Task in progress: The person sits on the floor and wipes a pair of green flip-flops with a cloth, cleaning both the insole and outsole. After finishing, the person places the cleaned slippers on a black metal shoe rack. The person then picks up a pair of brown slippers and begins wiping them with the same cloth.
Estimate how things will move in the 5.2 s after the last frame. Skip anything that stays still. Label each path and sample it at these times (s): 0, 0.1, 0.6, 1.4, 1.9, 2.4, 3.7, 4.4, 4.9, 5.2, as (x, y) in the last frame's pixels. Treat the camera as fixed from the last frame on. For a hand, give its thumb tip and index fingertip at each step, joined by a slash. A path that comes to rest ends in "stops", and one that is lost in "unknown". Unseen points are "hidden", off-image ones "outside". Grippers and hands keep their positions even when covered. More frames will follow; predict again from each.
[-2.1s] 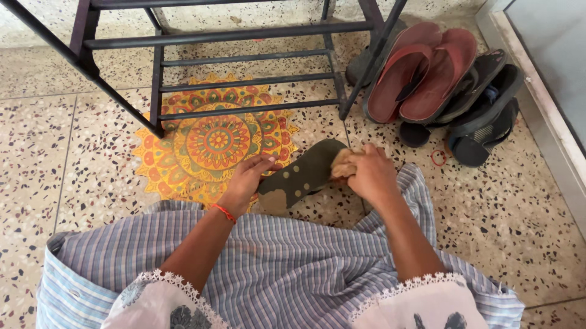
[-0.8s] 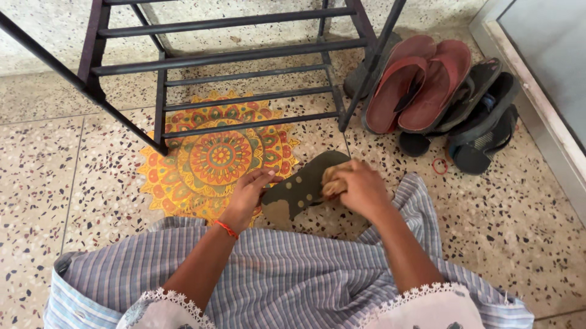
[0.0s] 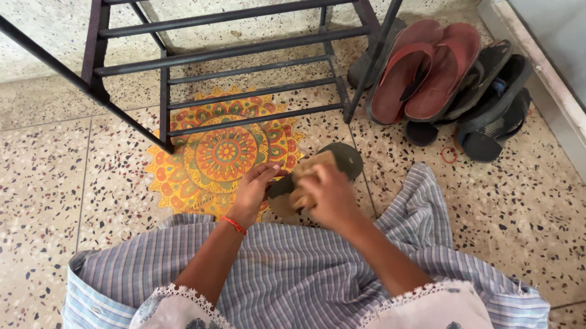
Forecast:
tan wiping cloth: (309, 179) (294, 189) (323, 167) (312, 173) (304, 181) (331, 165) (313, 166) (290, 187) (323, 165) (307, 175)
left hand: (275, 167)/(282, 167) (274, 166)/(280, 165) (287, 177)/(287, 166) (292, 185)/(288, 163) (291, 184)/(289, 164) (291, 183)/(288, 164) (290, 179)/(289, 163) (272, 166)/(285, 166) stops
right hand: (305, 204)/(300, 184) (295, 210)/(290, 192) (319, 192)/(319, 171) (310, 199)/(309, 179) (302, 205)/(298, 183) (329, 187)/(332, 164) (306, 188)/(305, 173) (293, 210)/(284, 192) (322, 177)/(316, 162) (312, 193)/(301, 177)

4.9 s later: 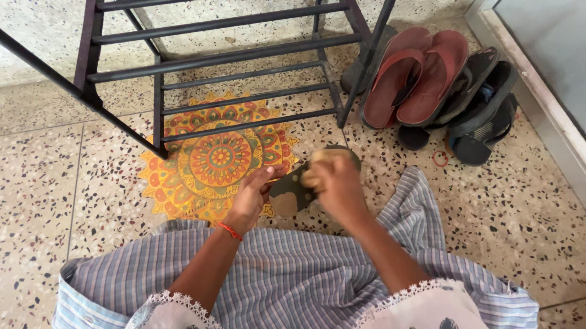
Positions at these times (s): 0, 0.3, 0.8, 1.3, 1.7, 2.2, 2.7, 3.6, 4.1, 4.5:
green flip-flop: (306, 181) (315, 175) (314, 179) (313, 168) (318, 167) (312, 177) (304, 174) (322, 172) (314, 179) (315, 177)
tan wiping cloth: (318, 168) (303, 179) (282, 198) (334, 184) (300, 190) (324, 170) (311, 172) (295, 178) (348, 152) (307, 169)
left hand: (268, 169)/(281, 168) (266, 169)/(280, 167) (268, 167)/(280, 167) (280, 183)/(277, 177) (278, 192)/(280, 182) (283, 196)/(285, 189) (286, 193)/(287, 167) (285, 195)/(290, 178) stops
right hand: (318, 180)/(311, 166) (308, 197)/(297, 181) (290, 220)/(272, 207) (342, 193)/(329, 185) (301, 209)/(291, 192) (327, 189)/(325, 165) (309, 185)/(313, 163) (295, 205)/(286, 182) (345, 164)/(340, 144) (307, 188)/(300, 168)

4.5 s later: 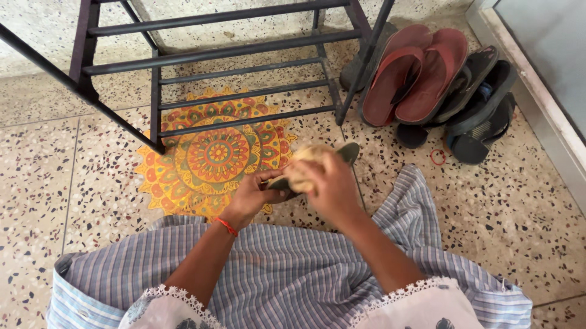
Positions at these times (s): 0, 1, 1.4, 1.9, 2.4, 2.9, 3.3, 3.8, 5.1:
green flip-flop: (313, 173) (309, 176) (306, 175) (316, 169) (322, 170) (313, 174) (314, 173) (329, 160) (266, 212)
tan wiping cloth: (306, 165) (334, 151) (322, 155) (307, 164) (298, 173) (364, 149) (363, 155) (393, 141) (270, 197)
left hand: (282, 194)/(287, 175) (285, 194)/(291, 174) (283, 192)/(289, 171) (285, 191)/(291, 171) (283, 191)/(289, 176) (281, 195)/(290, 175) (286, 195)/(290, 179) (283, 195)/(287, 182) (249, 199)/(253, 179)
right hand: (305, 184)/(299, 164) (332, 163)/(327, 147) (324, 171)/(318, 152) (302, 187)/(297, 167) (291, 196)/(286, 176) (361, 169)/(357, 140) (360, 161)/(363, 138) (384, 138)/(393, 118) (277, 217)/(268, 185)

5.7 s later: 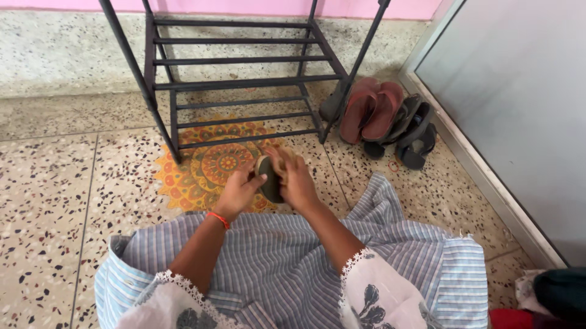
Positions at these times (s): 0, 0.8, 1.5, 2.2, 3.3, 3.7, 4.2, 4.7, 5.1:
green flip-flop: (271, 181) (263, 180) (286, 178) (287, 180) (289, 181) (297, 180) (283, 181) stops
tan wiping cloth: (277, 161) (261, 161) (248, 157) (311, 179) (319, 184) (260, 165) (300, 179) (287, 162) (274, 163)
left hand: (266, 176)/(268, 164) (243, 162)/(250, 156) (242, 168)/(250, 157) (259, 173)/(262, 166) (257, 174)/(254, 159) (257, 174)/(256, 168) (260, 175)/(256, 162) (257, 175)/(255, 159) (258, 173)/(245, 160)
right hand: (285, 188)/(281, 154) (267, 182)/(261, 156) (258, 175)/(246, 147) (317, 198)/(314, 175) (322, 192)/(320, 176) (264, 184)/(256, 156) (305, 190)/(304, 172) (296, 175)/(289, 146) (280, 171)/(277, 150)

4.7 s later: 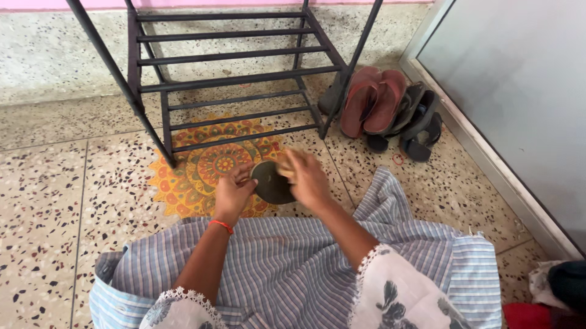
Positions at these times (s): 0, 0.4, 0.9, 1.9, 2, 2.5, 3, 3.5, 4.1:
green flip-flop: (277, 185) (279, 184) (289, 183) (281, 183) (284, 182) (304, 181) (298, 184) (297, 187) (292, 186)
tan wiping cloth: (287, 166) (273, 167) (325, 180) (302, 179) (310, 181) (263, 166) (284, 175) (325, 183) (287, 172)
left hand: (255, 180)/(252, 163) (255, 179)/(241, 165) (257, 178)/(242, 166) (258, 178)/(245, 169) (257, 178)/(245, 169) (264, 184)/(249, 164) (267, 189)/(259, 177) (269, 190)/(258, 176) (269, 191)/(262, 179)
right hand: (296, 180)/(288, 149) (280, 175)/(276, 153) (324, 196)/(330, 178) (303, 192)/(306, 173) (312, 192)/(318, 174) (266, 188)/(258, 159) (289, 196)/(289, 166) (327, 197)/(331, 173) (291, 192)/(288, 165)

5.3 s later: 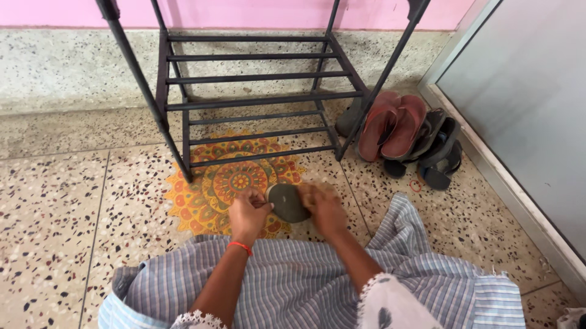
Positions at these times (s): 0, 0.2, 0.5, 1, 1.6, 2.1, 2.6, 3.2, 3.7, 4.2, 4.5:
green flip-flop: (293, 203) (300, 199) (305, 200) (296, 204) (302, 197) (291, 202) (286, 200) (293, 197) (281, 204) (289, 203) (291, 203)
tan wiping cloth: (308, 195) (335, 206) (284, 193) (325, 204) (279, 206) (319, 212) (310, 189) (290, 205) (289, 197) (310, 182) (317, 182)
left hand: (270, 204)/(262, 202) (271, 203)/(261, 198) (271, 204)/(263, 196) (272, 208)/(266, 196) (275, 201)/(276, 186) (268, 203)/(266, 189) (266, 200)/(267, 186) (261, 197)/(267, 189) (261, 196)/(265, 187) (269, 204)/(265, 189) (269, 205)/(266, 190)
right hand: (312, 210)/(311, 187) (338, 221)/(340, 199) (296, 211)/(289, 184) (328, 219)/(330, 195) (287, 233)/(280, 201) (330, 219)/(324, 208) (315, 194)/(308, 178) (306, 231)/(290, 220) (301, 215)/(287, 185) (307, 194)/(306, 181) (318, 186)/(317, 176)

